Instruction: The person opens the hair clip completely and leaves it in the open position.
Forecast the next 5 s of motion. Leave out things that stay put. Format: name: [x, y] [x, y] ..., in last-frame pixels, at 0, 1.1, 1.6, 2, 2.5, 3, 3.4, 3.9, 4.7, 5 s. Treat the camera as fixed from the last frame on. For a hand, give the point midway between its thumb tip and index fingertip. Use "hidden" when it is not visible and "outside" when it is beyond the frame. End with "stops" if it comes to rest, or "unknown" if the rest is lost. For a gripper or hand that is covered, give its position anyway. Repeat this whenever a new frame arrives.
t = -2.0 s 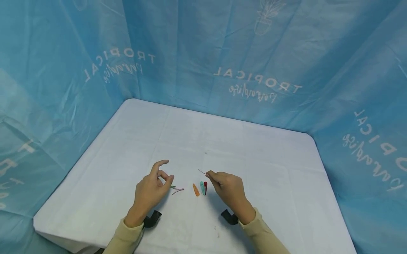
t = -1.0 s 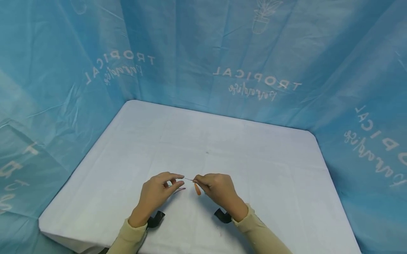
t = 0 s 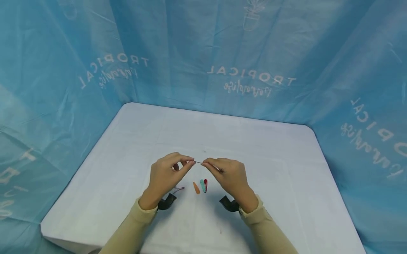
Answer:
dark purple hair clip: [198, 162] [212, 143] [212, 144] [211, 144] [212, 144] [212, 144] [211, 144] [211, 143] [202, 157] [185, 176]
left hand: [194, 163] [207, 145] [206, 146] [206, 147] [206, 147] [206, 147] [205, 147] [206, 147] [197, 163] [181, 183]
right hand: [204, 165] [219, 144] [218, 144] [217, 145] [218, 145] [218, 145] [218, 145] [218, 145] [207, 159] [192, 177]

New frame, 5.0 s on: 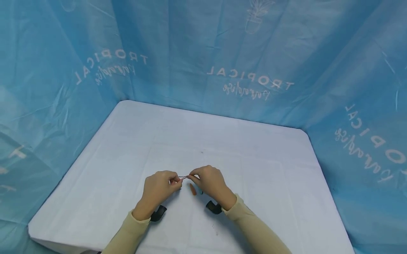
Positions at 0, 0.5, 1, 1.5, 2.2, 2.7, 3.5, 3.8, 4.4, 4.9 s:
dark purple hair clip: [184, 177] [177, 182] stops
left hand: [180, 184] [170, 187] [172, 186] [172, 180] [168, 174] stops
right hand: [190, 178] [197, 183] [204, 186] [203, 187] [203, 185] [205, 187] [207, 190] [208, 192] [212, 191] [212, 187]

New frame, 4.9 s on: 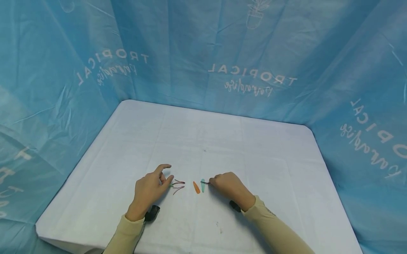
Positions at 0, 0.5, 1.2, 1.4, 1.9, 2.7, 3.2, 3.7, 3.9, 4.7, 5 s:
red hair clip: [206, 183] [202, 180] [194, 185] [193, 186] [192, 188] [203, 162] [214, 139] stops
right hand: [215, 186] [210, 184] [204, 187] [201, 188] [200, 190] [209, 162] [221, 142] [219, 140] stops

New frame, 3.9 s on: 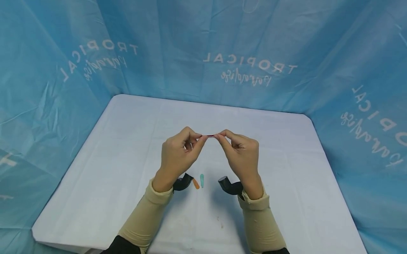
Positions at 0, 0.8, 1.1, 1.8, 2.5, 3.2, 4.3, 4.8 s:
red hair clip: [211, 135] [210, 135] [210, 135] [210, 136] [208, 134] [188, 157] [173, 174] [175, 175]
left hand: [203, 139] [202, 140] [201, 140] [201, 140] [199, 142] [183, 161] [173, 173] [177, 172]
right hand: [217, 137] [216, 136] [216, 136] [215, 137] [214, 138] [193, 160] [205, 174] [203, 176]

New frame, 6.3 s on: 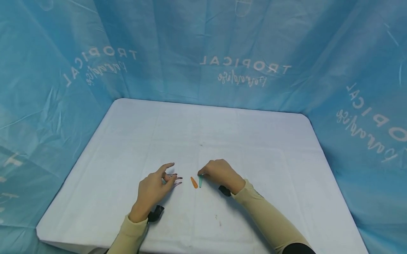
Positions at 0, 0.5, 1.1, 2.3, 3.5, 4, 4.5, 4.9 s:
mint green hair clip: [200, 181] [201, 180] [202, 181] [188, 174] [206, 140] [208, 135] stops
left hand: [176, 171] [177, 170] [179, 171] [185, 181] [202, 142] [202, 137] stops
right hand: [201, 177] [203, 177] [208, 181] [198, 171] [212, 138] stops

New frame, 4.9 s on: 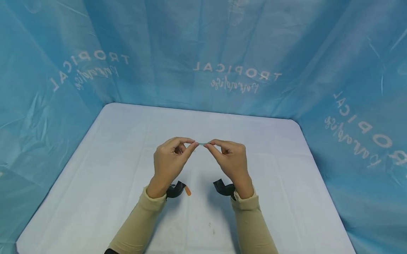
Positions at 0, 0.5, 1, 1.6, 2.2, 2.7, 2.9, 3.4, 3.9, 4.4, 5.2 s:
mint green hair clip: [202, 144] [203, 145] [203, 145] [203, 145] [203, 144] [204, 144] [204, 145] [204, 145] [204, 145] [204, 144] [172, 172]
left hand: [196, 144] [197, 147] [197, 148] [197, 147] [198, 147] [198, 147] [198, 147] [198, 147] [198, 147] [199, 149] [170, 175]
right hand: [207, 146] [209, 145] [209, 145] [209, 145] [209, 145] [209, 145] [209, 145] [209, 145] [209, 145] [209, 145] [177, 175]

